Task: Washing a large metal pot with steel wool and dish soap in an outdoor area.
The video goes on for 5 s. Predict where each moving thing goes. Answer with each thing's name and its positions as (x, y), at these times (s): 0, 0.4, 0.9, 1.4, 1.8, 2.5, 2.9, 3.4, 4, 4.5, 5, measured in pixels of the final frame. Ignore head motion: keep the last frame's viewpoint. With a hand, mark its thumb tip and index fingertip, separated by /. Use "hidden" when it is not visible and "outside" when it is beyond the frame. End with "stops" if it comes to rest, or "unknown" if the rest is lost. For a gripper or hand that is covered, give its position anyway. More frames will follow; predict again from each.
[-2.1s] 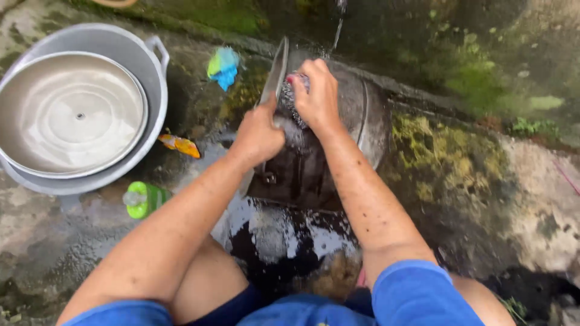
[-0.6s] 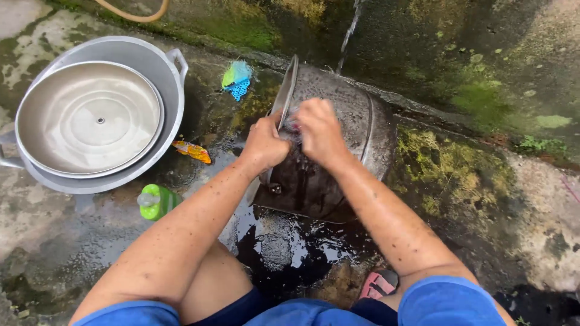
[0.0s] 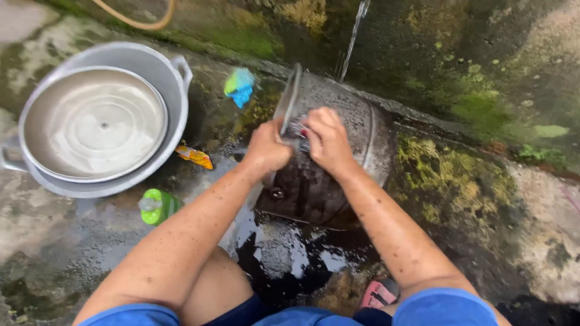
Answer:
large sooty metal pot: (324, 150) (326, 154) (328, 148) (325, 149) (327, 152) (338, 143) (334, 146) (331, 145) (328, 161) stops
steel wool scrubber: (300, 132) (304, 133) (307, 123) (310, 115) (310, 123) (324, 100) (315, 105) (311, 106) (308, 125) (313, 123) (318, 121)
left hand: (288, 146)/(293, 125) (291, 143)/(293, 123) (290, 143)/(293, 118) (293, 137)/(297, 110) (298, 139)/(291, 95) (298, 139)/(296, 89) (297, 132)/(294, 86) (293, 131)/(285, 88) (288, 162)/(292, 112) (291, 157)/(293, 102) (292, 156)/(290, 98)
right hand: (308, 130)/(304, 122) (308, 130)/(304, 123) (310, 121)/(310, 122) (310, 106)/(311, 104) (312, 116)/(308, 108) (316, 114)/(312, 89) (312, 115)/(316, 85) (311, 117)/(315, 92) (309, 137)/(306, 106) (312, 123)/(306, 110) (319, 124)/(319, 104)

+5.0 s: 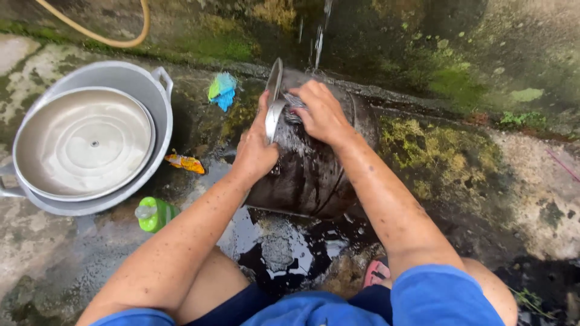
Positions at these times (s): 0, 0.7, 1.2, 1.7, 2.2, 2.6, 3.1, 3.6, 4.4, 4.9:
steel wool scrubber: (294, 108) (288, 108) (335, 96) (298, 117) (317, 95) (295, 105) (332, 93) (321, 93) (299, 124) (321, 82)
left hand: (273, 145)/(262, 88) (281, 117)/(276, 102) (275, 127)/(275, 104) (281, 123)/(279, 101) (281, 126)/(279, 104) (283, 127)/(281, 107) (284, 124)/(279, 101) (280, 123)/(276, 102) (282, 122)/(278, 97) (279, 133)/(274, 108)
right hand: (295, 111)/(292, 91) (299, 106)/(298, 97) (327, 90)/(332, 82) (299, 108)/(301, 108) (315, 93)/(318, 94) (306, 97)/(306, 97) (326, 101)/(330, 99) (316, 90)/(323, 92) (306, 110)/(310, 113) (329, 82)/(323, 90)

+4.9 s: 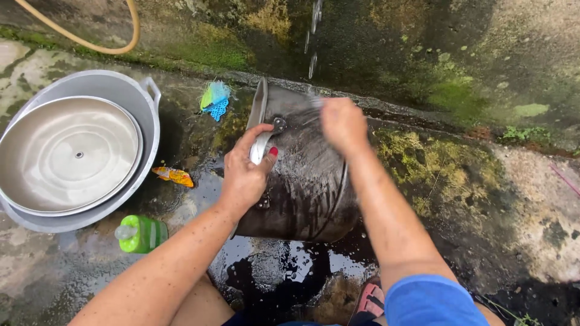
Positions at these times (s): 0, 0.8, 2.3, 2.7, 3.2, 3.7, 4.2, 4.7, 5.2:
steel wool scrubber: (319, 101) (342, 113) hidden hidden (283, 149) (312, 165) (325, 119) (305, 153) (292, 128)
left hand: (274, 155)/(270, 129) (276, 146)/(273, 123) (294, 118)/(289, 101) (296, 110)/(291, 91) (296, 104)/(289, 90) (302, 105)/(294, 88) (302, 87)/(297, 73) stops
right hand: (327, 102)/(321, 109) (338, 115)/(334, 126) (289, 127)/(287, 121) (287, 135)/(286, 129) (287, 159)/(285, 156) (305, 156)/(309, 157) (326, 121)/(327, 113) (297, 150)/(297, 146) (285, 128)/(287, 121)

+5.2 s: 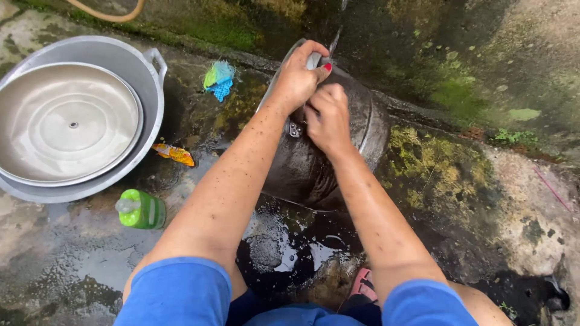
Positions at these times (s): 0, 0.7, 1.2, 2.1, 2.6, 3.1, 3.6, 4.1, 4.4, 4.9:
large sooty metal pot: (322, 134) (323, 134) (325, 138) (325, 138) (324, 136) (322, 136) (318, 126) (307, 135) (303, 133) (307, 128)
steel wool scrubber: (313, 109) (315, 112) (318, 104) (316, 107) (314, 109) (340, 96) (374, 86) (357, 91) (348, 93) hidden
left hand: (327, 70)/(324, 56) (328, 73)/(323, 58) (328, 71)/(325, 56) (318, 80)/(318, 62) (308, 93)/(315, 64) (308, 104)/(313, 73) (295, 132)/(285, 121) (279, 120)/(271, 123) (281, 110)/(272, 116) (279, 93)/(270, 99)
right hand: (306, 108)/(309, 101) (306, 112)/(313, 107) (309, 99)/(310, 94) (310, 78)/(314, 76) (322, 96)/(318, 85) (344, 100)/(342, 87) (372, 90)/(374, 79) (313, 101)/(314, 75) (352, 85)/(350, 82) (317, 84)/(315, 73)

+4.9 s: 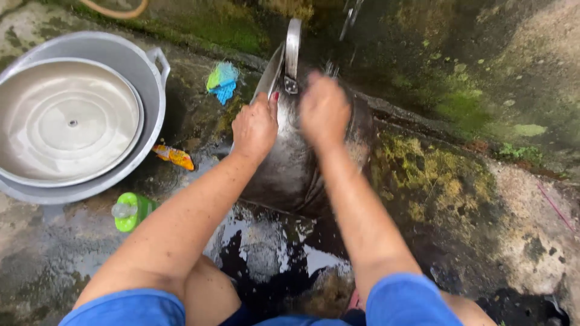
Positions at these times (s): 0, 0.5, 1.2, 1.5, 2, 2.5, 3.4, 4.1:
steel wool scrubber: hidden hidden hidden hidden hidden hidden (309, 118) (327, 78)
left hand: (275, 101)/(266, 106) (271, 97)/(265, 107) (273, 91)/(270, 106) (275, 94)/(265, 106) (274, 95)/(265, 106) (273, 93)/(263, 104) (271, 111)/(259, 122) (278, 107)/(268, 120)
right hand: (314, 93)/(313, 81) (288, 131)/(293, 101) (310, 98)/(307, 87) (353, 100)/(354, 93) (341, 106)/(332, 104) (295, 151)/(295, 132) (315, 104)/(317, 87) (330, 75)/(334, 74)

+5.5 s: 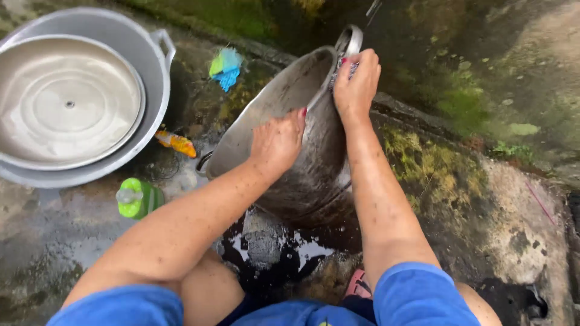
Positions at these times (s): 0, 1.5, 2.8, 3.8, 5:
large sooty metal pot: (290, 134) (300, 136) (295, 129) (296, 137) (303, 139)
steel wool scrubber: (344, 71) (327, 110) (304, 118) (347, 92) (332, 88)
left hand: (305, 114)/(298, 124) (273, 101)/(266, 108) (270, 84)/(265, 93) (279, 107)/(270, 114) (288, 124)/(276, 126)
right hand: (348, 60)/(352, 62) (331, 119)/(323, 100) (312, 109)/(303, 90) (346, 94)/(345, 87) (338, 91)/(335, 83)

